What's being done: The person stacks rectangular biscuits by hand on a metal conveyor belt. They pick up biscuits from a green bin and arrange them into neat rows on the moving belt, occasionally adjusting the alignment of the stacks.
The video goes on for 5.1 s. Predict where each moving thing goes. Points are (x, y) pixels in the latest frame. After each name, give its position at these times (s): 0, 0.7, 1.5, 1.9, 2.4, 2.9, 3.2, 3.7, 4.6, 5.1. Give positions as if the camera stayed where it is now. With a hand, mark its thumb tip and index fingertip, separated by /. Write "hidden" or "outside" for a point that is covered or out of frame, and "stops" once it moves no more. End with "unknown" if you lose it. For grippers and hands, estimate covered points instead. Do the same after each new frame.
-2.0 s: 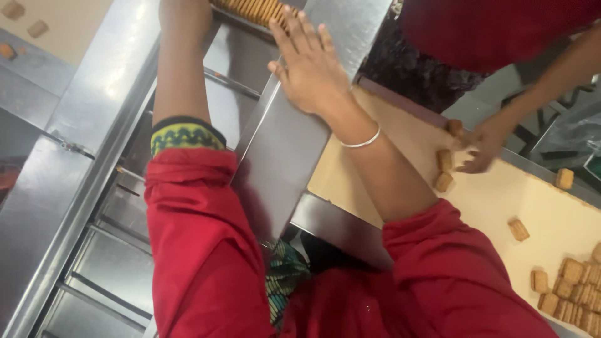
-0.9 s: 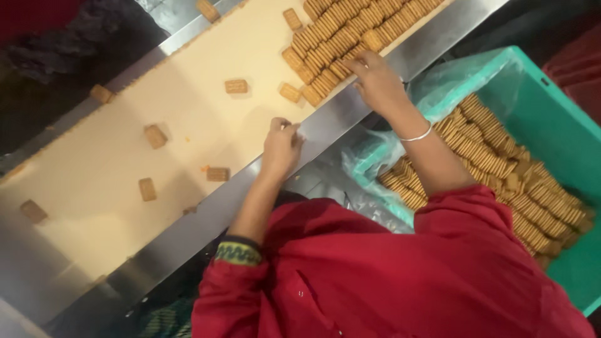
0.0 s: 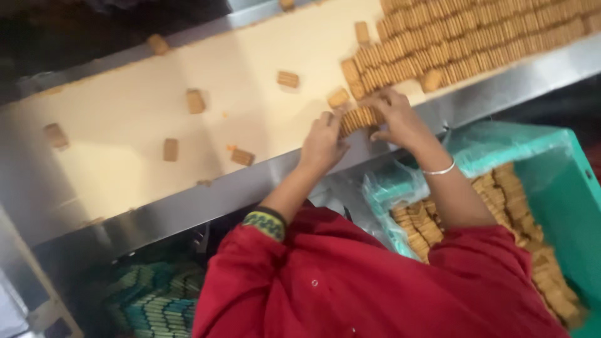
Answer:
stack of biscuits: (359, 119) outside outside hidden hidden hidden hidden hidden hidden hidden
stack of biscuits: (391, 73) (391, 73) (391, 73) (391, 73) (393, 69) (353, 101) (341, 113) (275, 148) outside outside
left hand: (342, 143)/(340, 118) outside outside (258, 162)/(256, 122) (339, 101)/(345, 84) (331, 120)/(321, 98) (322, 130)/(317, 102) (253, 155)/(250, 133) outside outside
right hand: (375, 136)/(366, 102) outside (21, 263)/outside (340, 137)/(334, 113) (432, 63)/(437, 42) (392, 99)/(389, 71) (372, 118)/(363, 87) (289, 155)/(280, 129) outside outside

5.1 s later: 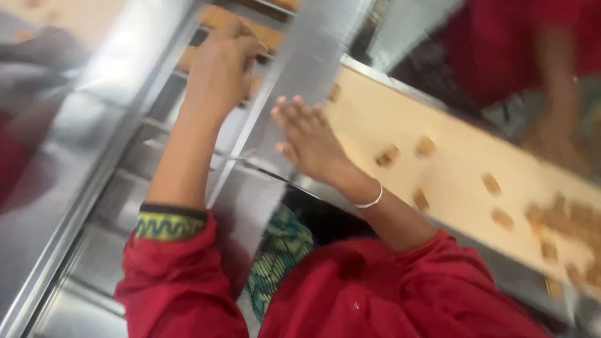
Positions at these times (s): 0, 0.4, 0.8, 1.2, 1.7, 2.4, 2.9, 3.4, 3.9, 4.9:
stack of biscuits: hidden hidden hidden hidden hidden outside outside (535, 276) (468, 215) (227, 86)
single rectangular biscuit: hidden hidden (488, 257) (468, 252) (460, 250) (451, 248) (455, 250) hidden hidden hidden
left hand: (247, 62)/(263, 49) (486, 194)/(496, 196) (482, 257)/(499, 255) (463, 256)/(475, 247) (455, 253)/(466, 245) (446, 252)/(458, 244) (451, 253)/(463, 245) (432, 217)/(440, 213) (448, 224)/(460, 201) (201, 82)/(206, 62)
right hand: (280, 148)/(278, 110) (487, 282)/(492, 268) outside outside outside outside outside (513, 278)/(546, 274) (456, 229)/(483, 207) (236, 114)/(240, 76)

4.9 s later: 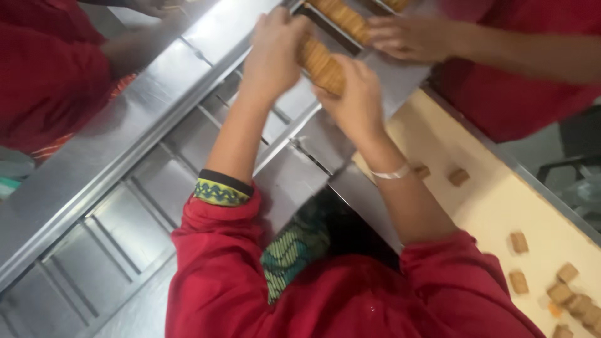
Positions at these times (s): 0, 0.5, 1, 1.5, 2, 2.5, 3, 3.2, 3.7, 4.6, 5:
stack of biscuits: hidden hidden hidden hidden hidden hidden (467, 242) (472, 252) (491, 268) (560, 324) (516, 296)
single rectangular biscuit: (518, 242) (518, 242) (518, 242) (518, 242) (464, 208) (463, 248) hidden hidden hidden hidden hidden
single rectangular biscuit: (518, 282) (518, 282) (518, 282) (473, 249) hidden hidden hidden hidden hidden hidden hidden
single rectangular biscuit: (458, 177) (458, 177) (458, 177) (458, 177) (458, 177) (432, 174) hidden hidden hidden hidden hidden
single rectangular biscuit: (562, 331) (562, 331) (562, 331) (562, 331) (562, 331) (562, 331) (562, 331) (490, 281) hidden hidden hidden
left hand: (299, 54)/(311, 37) (288, 44)/(302, 34) (384, 104)/(384, 93) (425, 175)/(433, 168) (389, 159)/(397, 150) (444, 187)/(456, 176) (462, 250)/(480, 236) (466, 258)/(487, 246) (491, 281)/(506, 261) (525, 316)/(547, 299) (490, 293)/(512, 277)
right hand: (319, 94)/(337, 59) (337, 88)/(336, 65) (416, 260)/(416, 247) (496, 259)/(506, 252) (482, 217)/(484, 210) (476, 252)/(486, 243) (468, 255)/(490, 239) (513, 282)/(536, 278) (496, 274)/(505, 271) outside (515, 323)/(541, 300)

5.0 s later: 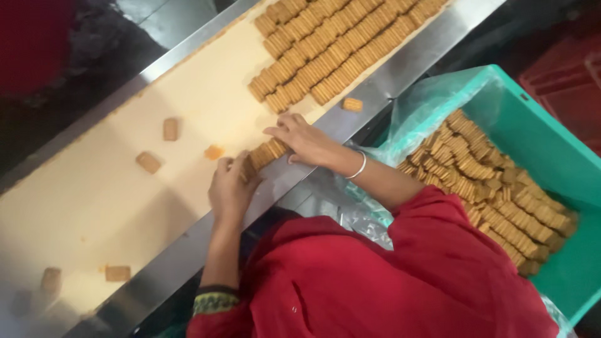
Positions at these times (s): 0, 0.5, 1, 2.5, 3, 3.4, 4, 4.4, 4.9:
stack of biscuits: (265, 155) (174, 186) outside hidden hidden hidden hidden hidden hidden
stack of biscuits: (340, 80) (340, 80) (340, 80) (340, 80) (301, 113) (285, 151) outside outside outside
left hand: (260, 181)/(244, 156) (170, 215)/(142, 193) outside (244, 165)/(247, 156) (285, 152)/(271, 128) (277, 152)/(275, 142) outside outside outside
right hand: (292, 160)/(270, 132) (193, 197)/(165, 172) outside (312, 135)/(297, 118) (332, 103)/(323, 90) (307, 149)/(289, 125) outside outside outside

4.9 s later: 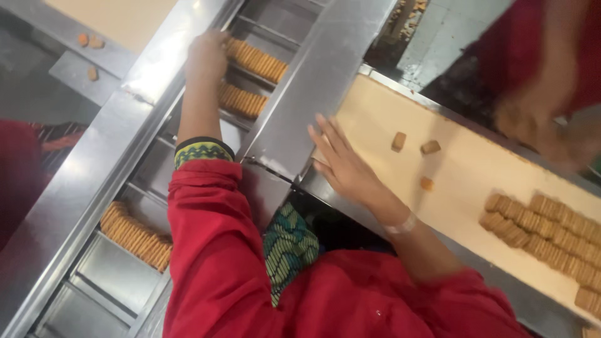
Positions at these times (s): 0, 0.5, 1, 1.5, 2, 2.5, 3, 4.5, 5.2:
stack of biscuits: (255, 60) (240, 46) hidden hidden hidden hidden hidden hidden hidden
stack of biscuits: (521, 240) (521, 240) (521, 245) (506, 242) (489, 245) (495, 249) (452, 214) (455, 227) (288, 93)
right hand: (320, 163)/(318, 131) (523, 282)/(534, 265) (585, 285)/outside (545, 276)/(554, 244) (530, 280)/(552, 252) (544, 285)/(560, 263) (487, 246)/(504, 219) (469, 246)/(490, 220) (285, 113)/(289, 83)

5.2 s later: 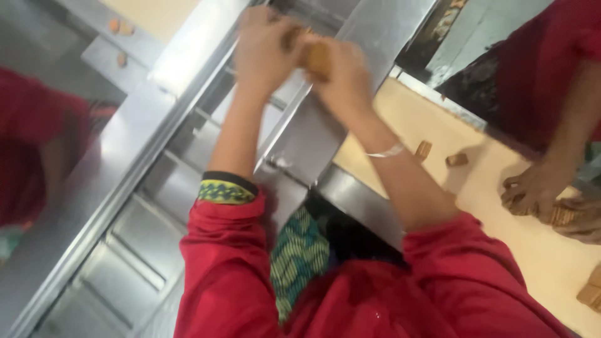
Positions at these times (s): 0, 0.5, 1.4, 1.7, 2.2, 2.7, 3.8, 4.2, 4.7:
stack of biscuits: (315, 54) (292, 12) hidden hidden hidden hidden hidden hidden hidden
stack of biscuits: outside outside outside outside outside outside (493, 160) outside outside
left hand: (313, 42)/(304, 28) outside (500, 274)/(520, 258) (561, 333)/(588, 322) outside outside/(596, 316) (474, 157)/(492, 139) outside outside
right hand: (311, 78)/(322, 43) (304, 31)/outside (582, 332)/(600, 320) outside outside outside (477, 181)/(507, 161) outside outside

